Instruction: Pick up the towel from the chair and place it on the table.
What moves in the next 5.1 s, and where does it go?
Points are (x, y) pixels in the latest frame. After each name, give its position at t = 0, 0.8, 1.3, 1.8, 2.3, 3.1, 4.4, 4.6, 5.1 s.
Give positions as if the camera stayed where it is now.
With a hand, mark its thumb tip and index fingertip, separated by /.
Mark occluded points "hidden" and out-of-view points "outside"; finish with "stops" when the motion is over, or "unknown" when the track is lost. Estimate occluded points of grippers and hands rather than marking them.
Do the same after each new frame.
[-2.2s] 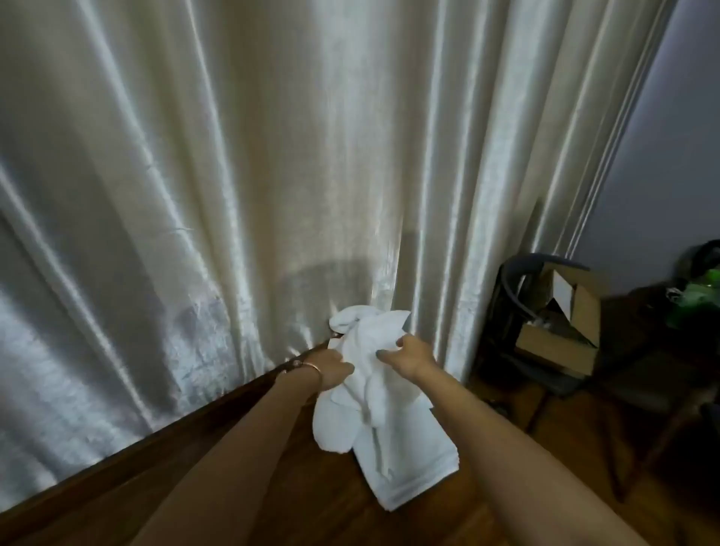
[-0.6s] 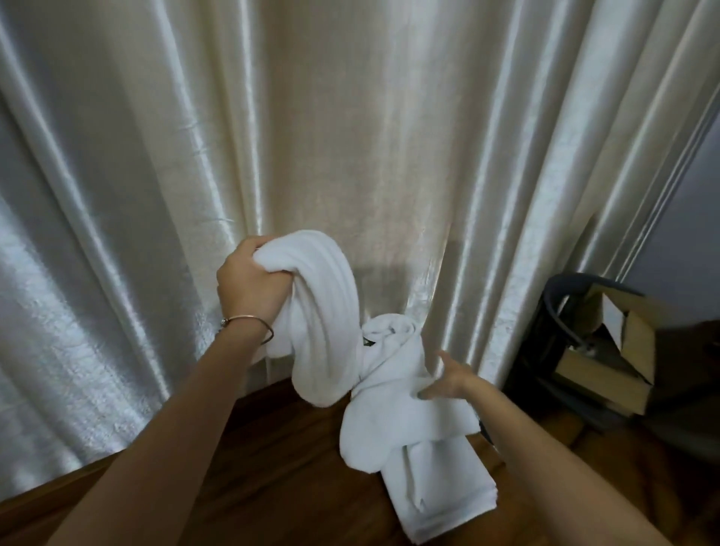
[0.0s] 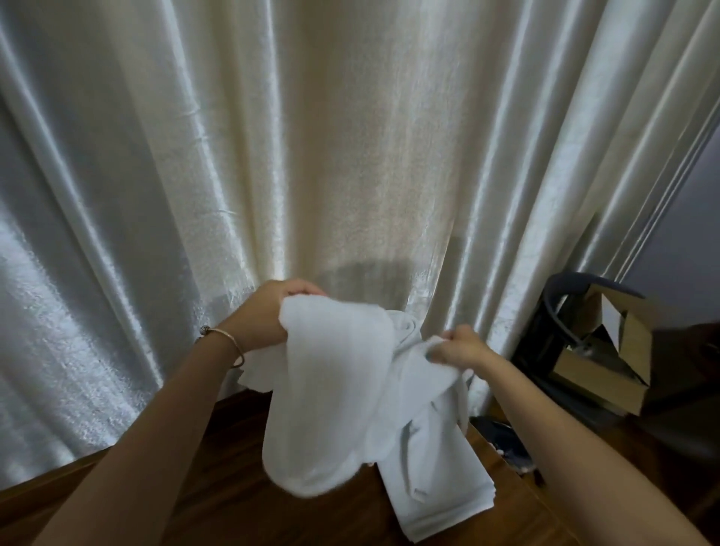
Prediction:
bunch of crumpled white towels: (335, 388) (416, 396) (316, 415) (291, 407) (299, 407) outside outside outside outside
white hand towel: (405, 332) (405, 332) (405, 332) (363, 354) (360, 349) outside outside outside hidden
left hand: (318, 324)/(335, 302) (396, 364)/(400, 335) (310, 414)/(317, 397) (283, 395)/(285, 380) (293, 391)/(291, 381) (174, 471)/(179, 420) outside outside outside
right hand: (431, 357)/(438, 355) (413, 276)/(410, 258) (421, 338)/(419, 336) (370, 343)/(401, 357) (400, 348)/(408, 353) (196, 451)/(200, 336) outside outside outside

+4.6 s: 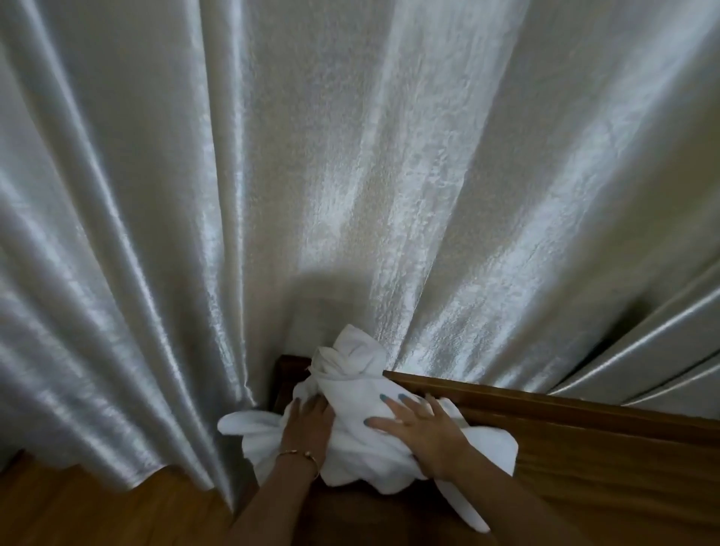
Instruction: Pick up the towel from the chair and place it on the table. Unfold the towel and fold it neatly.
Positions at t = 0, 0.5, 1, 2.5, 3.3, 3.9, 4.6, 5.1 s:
white hand towel: (360, 394) (359, 401) (340, 398) outside outside outside outside outside
left hand: (321, 478)/(327, 435) (317, 414)/(330, 394) (321, 364)/(326, 390) outside (569, 391)/(586, 405) (610, 406)/(582, 410) outside outside
right hand: (417, 478)/(367, 411) (392, 436)/(369, 399) (343, 382)/(331, 381) outside outside outside outside outside

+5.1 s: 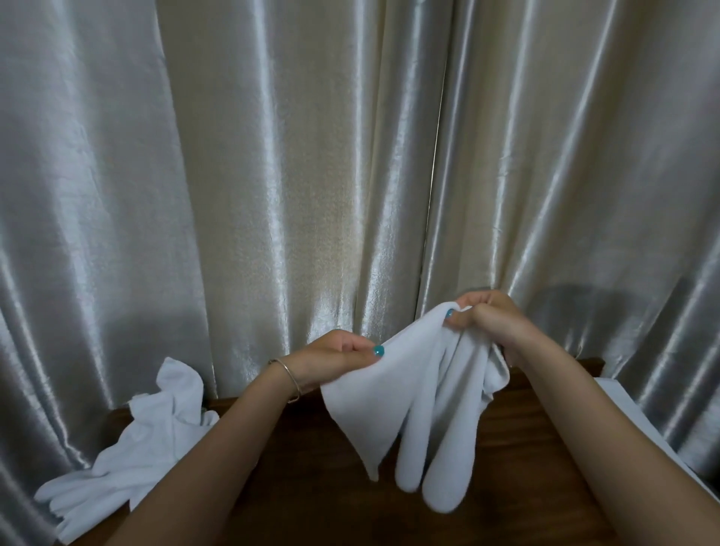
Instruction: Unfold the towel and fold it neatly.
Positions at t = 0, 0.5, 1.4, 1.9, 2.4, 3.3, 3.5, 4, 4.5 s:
white hand towel: (422, 400) (431, 387) (401, 397) (402, 413) (407, 396) (376, 406) (361, 389) (337, 347) (373, 360)
left hand: (387, 353)/(384, 375) (377, 308)/(389, 308) (387, 294)/(394, 282) (405, 298)/(408, 291) (401, 292)/(409, 280) (360, 285)/(372, 283) (318, 257)/(330, 252) (247, 261)/(255, 253) (255, 266)/(261, 257)
right hand: (446, 323)/(451, 321) (466, 312)/(473, 314) (385, 317)/(401, 307) (401, 306)/(406, 305) (405, 287)/(411, 286) (383, 337)/(399, 336) (389, 390)/(405, 386) (448, 304)/(442, 303) (466, 290)/(465, 279)

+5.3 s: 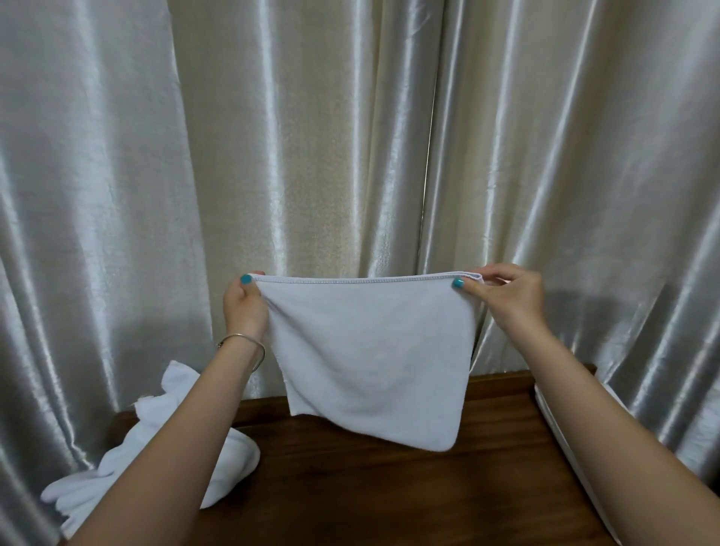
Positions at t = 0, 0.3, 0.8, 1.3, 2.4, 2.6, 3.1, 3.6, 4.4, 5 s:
white hand towel: (374, 355) (367, 369) (382, 357) (394, 392) (387, 400) (375, 386) (358, 370) (383, 364) (392, 391) (418, 367)
left hand: (247, 280)/(263, 275) (244, 283)/(259, 278) (267, 279)/(272, 306) (344, 274)/(340, 302) (369, 274)/(384, 289) (366, 276)/(375, 285) (356, 274)/(365, 274) (332, 274)/(340, 280) (421, 293)/(427, 290) (416, 333)/(400, 312)
right hand: (455, 280)/(469, 272) (452, 283)/(468, 277) (472, 272)/(483, 283) (407, 280)/(410, 290) (368, 290)/(366, 278) (372, 304)/(359, 286) (399, 342)/(407, 313) (421, 298)/(423, 272) (404, 320)/(404, 295) (425, 275)/(422, 260)

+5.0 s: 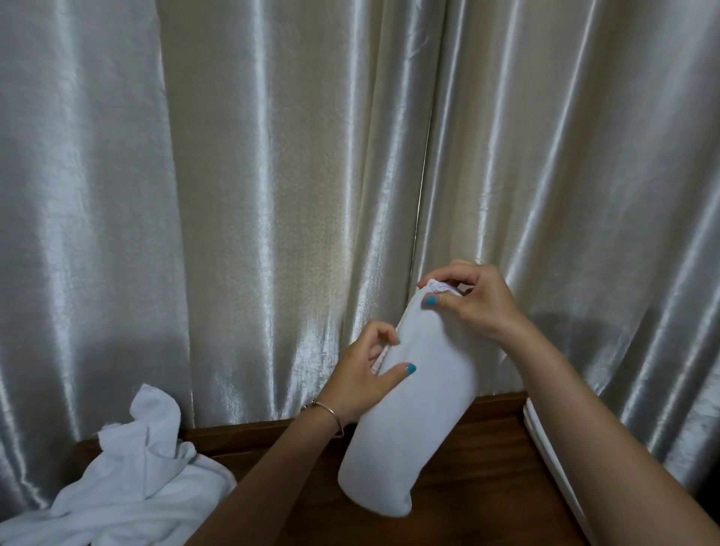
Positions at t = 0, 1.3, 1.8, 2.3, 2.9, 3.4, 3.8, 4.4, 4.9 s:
white hand towel: (414, 400) (466, 365) (432, 443) (395, 516) stops
left hand: (411, 363)/(395, 339) (397, 419)/(400, 393) (335, 420)/(348, 413) (306, 496)/(298, 487) outside outside (314, 499)/(312, 489) (335, 467)/(325, 463) (382, 483)/(374, 465)
right hand: (422, 301)/(419, 285) (484, 259)/(488, 256) (497, 365)/(503, 369) (425, 474)/(435, 451) (380, 487)/(381, 478) (388, 486)/(388, 480) (386, 484)/(383, 472) (434, 487)/(450, 461) (396, 492)/(393, 466)

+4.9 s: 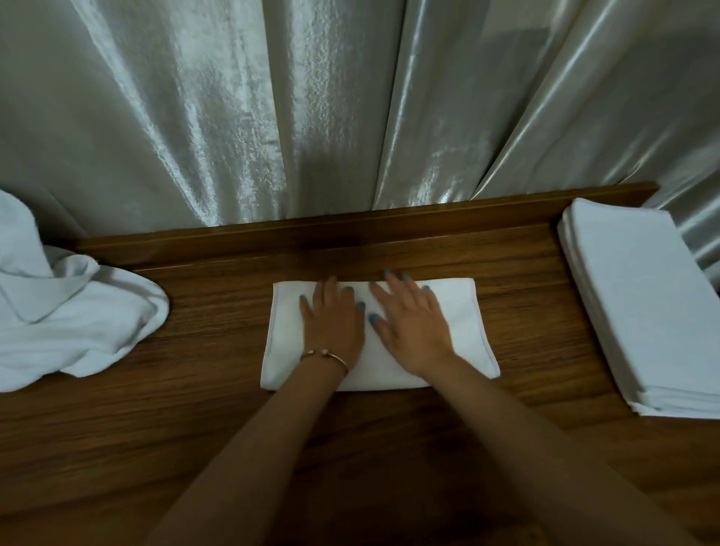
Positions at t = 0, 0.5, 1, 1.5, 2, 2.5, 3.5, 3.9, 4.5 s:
white hand towel: (377, 335) (382, 335) (376, 334) (379, 334) (377, 334) (345, 295) (323, 291) stops
left hand: (357, 302)/(348, 281) (340, 322)/(319, 285) (367, 405)/(381, 359) (309, 375)/(325, 324) (282, 375)/(293, 354) (225, 250)/(234, 266) (301, 270)/(283, 250) (310, 278)/(275, 245) (306, 280)/(276, 249)
right hand: (374, 314)/(373, 282) (443, 318)/(448, 284) (419, 389)/(422, 355) (482, 388)/(437, 331) (475, 353)/(469, 335) (445, 231)/(445, 247) (339, 270)/(348, 238) (337, 275)/(354, 238) (337, 279)/(353, 242)

